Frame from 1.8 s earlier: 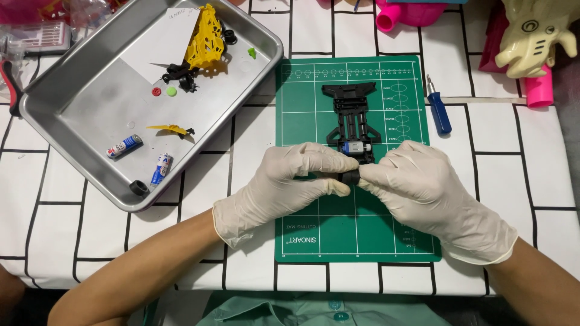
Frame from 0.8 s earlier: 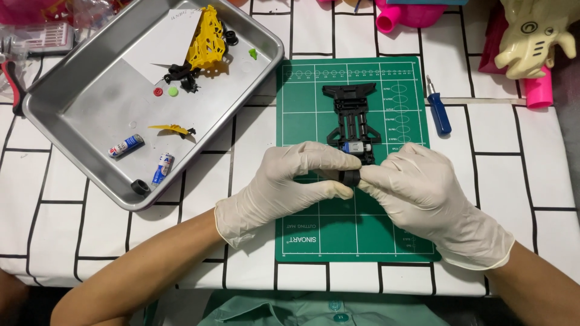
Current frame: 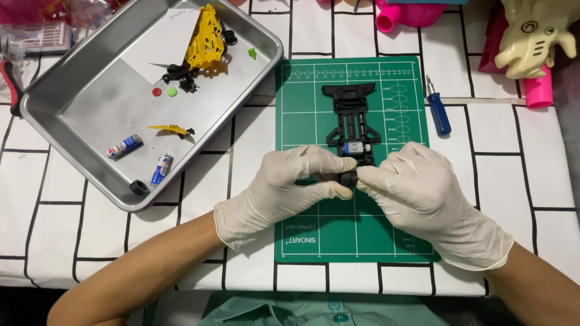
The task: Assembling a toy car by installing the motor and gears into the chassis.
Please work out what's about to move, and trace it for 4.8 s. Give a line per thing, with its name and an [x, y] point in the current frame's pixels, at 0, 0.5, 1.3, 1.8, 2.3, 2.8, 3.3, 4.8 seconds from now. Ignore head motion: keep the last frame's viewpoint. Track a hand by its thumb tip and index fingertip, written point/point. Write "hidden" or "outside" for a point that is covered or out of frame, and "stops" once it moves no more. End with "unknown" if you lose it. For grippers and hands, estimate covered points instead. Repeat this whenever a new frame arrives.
right hand: [362, 174]/[359, 171] [361, 176]/[358, 171] [360, 181]/[357, 173] [361, 181]/[359, 174] [357, 178]/[363, 178] [357, 179]/[361, 175] [363, 176]/[361, 181] [357, 179]/[364, 185]

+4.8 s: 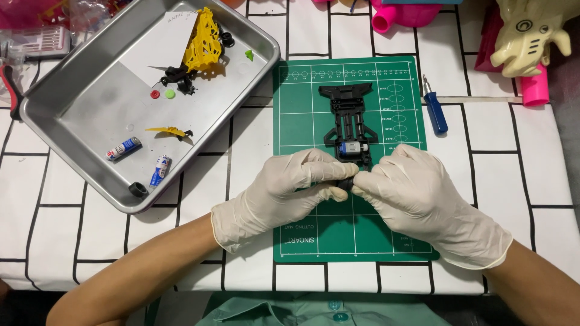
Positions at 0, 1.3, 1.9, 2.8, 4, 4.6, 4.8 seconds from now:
black toy wheel: [344, 184] [348, 180] [345, 189] [343, 195] [340, 206] [341, 204] [342, 196]
left hand: [342, 194]/[351, 168] [346, 198]/[352, 160] [343, 206]/[339, 180] [343, 210]/[336, 188] [342, 212]/[341, 191] [343, 209]/[342, 192] [343, 201]/[342, 184]
right hand: [354, 179]/[361, 184] [355, 179]/[360, 180] [353, 190]/[355, 188] [352, 188]/[359, 192] [354, 197]/[348, 200] [360, 193]/[352, 198] [351, 192]/[352, 189]

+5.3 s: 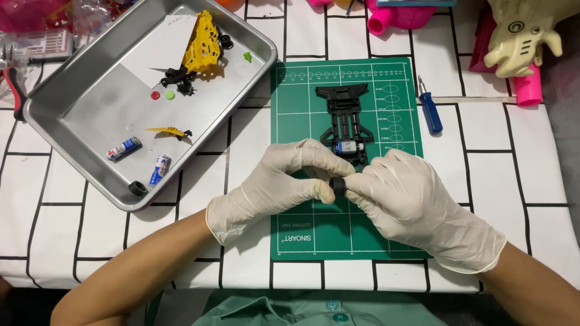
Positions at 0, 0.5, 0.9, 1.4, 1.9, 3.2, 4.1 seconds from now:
black toy wheel: [337, 186] [335, 207] [334, 209] [332, 220] [344, 181] [346, 173] [330, 159]
left hand: [336, 202]/[345, 169] [333, 226]/[351, 184] [334, 229]/[349, 187] [330, 241]/[348, 198] [343, 196]/[340, 168] [343, 189]/[347, 155] [332, 169]/[336, 144]
right hand: [348, 188]/[351, 185] [352, 199]/[347, 204] [351, 201]/[346, 205] [356, 208]/[360, 222] [352, 182]/[355, 181] [353, 176]/[364, 179] [354, 167]/[354, 155]

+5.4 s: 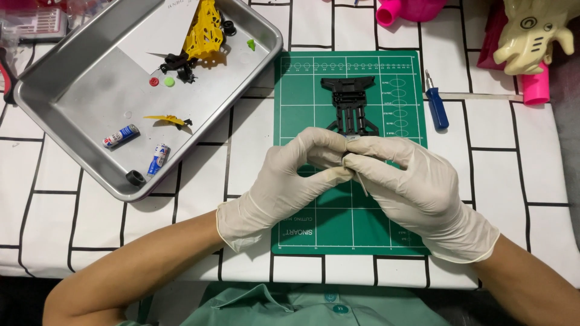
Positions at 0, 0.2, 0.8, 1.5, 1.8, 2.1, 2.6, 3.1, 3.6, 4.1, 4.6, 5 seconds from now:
black toy wheel: [345, 159] [349, 164] [179, 60] [179, 77] stops
thin metal axle: [362, 183] [357, 171] [383, 136] [387, 137] [389, 137] [390, 138] [391, 142] [385, 147] stops
small round green gear: [169, 81] [169, 81] [169, 81] [169, 81] [169, 81] [166, 71] [162, 53] hidden hidden hidden hidden hidden
black toy car chassis with motor: [350, 118] [350, 118] [350, 118] [350, 118] [350, 118] [350, 118] [350, 118] [350, 118] [350, 118] [350, 118] [350, 118] [370, 104]
left hand: [350, 177]/[344, 148] [350, 182]/[344, 137] [197, 69]/[158, 42] [145, 79]/[163, 67] [158, 79]/[165, 63] [166, 79]/[164, 61] [144, 48]/[159, 35] [333, 138]/[345, 129] [350, 147]/[369, 142] [358, 138]/[365, 142] [363, 140]/[367, 144] [361, 152]/[366, 154]
right hand: [353, 165]/[350, 157] [358, 161]/[357, 149] [405, 135]/[397, 126] [415, 138]/[403, 133] [417, 138]/[403, 135] [420, 137]/[405, 135] [415, 143]/[406, 137] [408, 146]/[400, 142] [404, 147]/[398, 145] stops

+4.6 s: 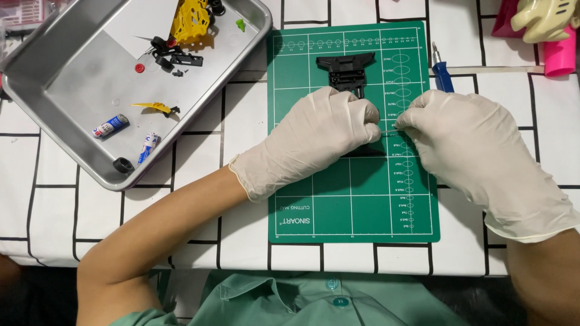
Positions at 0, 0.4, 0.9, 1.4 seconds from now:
black toy car chassis with motor: [348, 81] [358, 84] [359, 106] [353, 108]
left hand: [364, 123]/[367, 127] [362, 136]/[368, 138] [355, 140]/[336, 77] [358, 132]/[330, 79]

